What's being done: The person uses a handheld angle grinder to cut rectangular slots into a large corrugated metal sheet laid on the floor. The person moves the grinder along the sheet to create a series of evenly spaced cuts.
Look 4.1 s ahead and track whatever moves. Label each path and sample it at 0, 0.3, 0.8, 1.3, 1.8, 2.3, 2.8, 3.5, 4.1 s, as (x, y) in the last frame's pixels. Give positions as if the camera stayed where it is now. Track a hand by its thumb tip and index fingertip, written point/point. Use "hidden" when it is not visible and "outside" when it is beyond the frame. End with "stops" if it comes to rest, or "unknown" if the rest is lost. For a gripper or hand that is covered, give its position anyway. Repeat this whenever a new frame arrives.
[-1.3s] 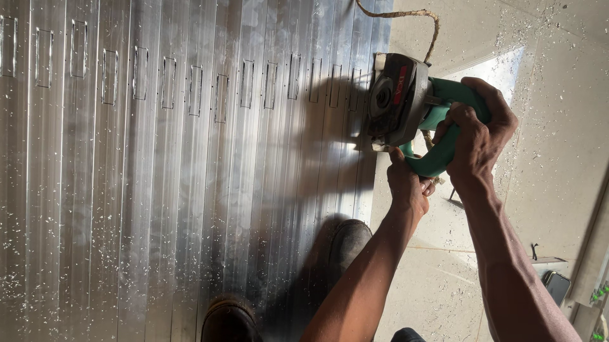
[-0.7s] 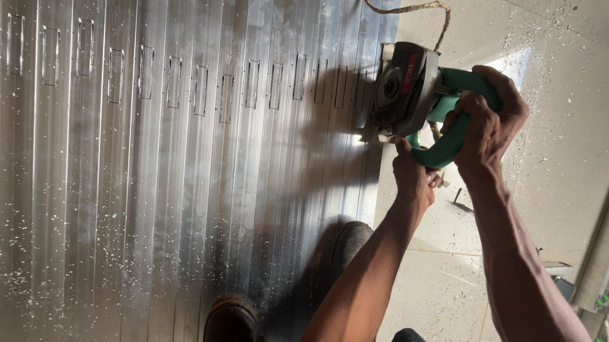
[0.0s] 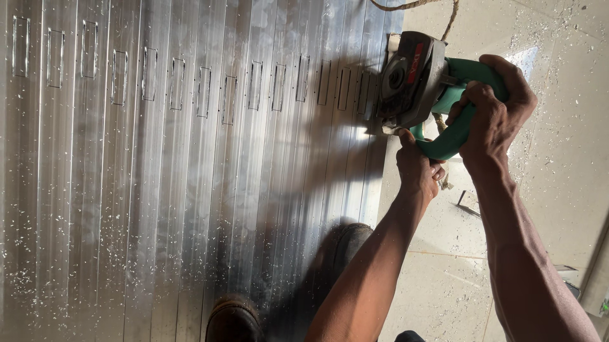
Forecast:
green and gray handheld power cutter: (439, 89) (452, 101) (441, 106) (435, 106) (433, 107) (432, 103) (438, 95) (468, 100) (489, 93)
left hand: (398, 132)/(430, 145) (414, 145)/(448, 161) (403, 147)/(435, 162) (398, 146)/(429, 161) (395, 145)/(427, 163) (395, 141)/(423, 158) (397, 134)/(427, 149) (437, 145)/(482, 157) (471, 142)/(480, 144)
right hand: (476, 91)/(476, 62) (493, 95)/(494, 66) (483, 101)/(481, 74) (475, 106)/(476, 78) (470, 110)/(471, 82) (469, 109)/(471, 80) (477, 99)/(476, 73) (520, 80)/(524, 47) (570, 62)/(567, 27)

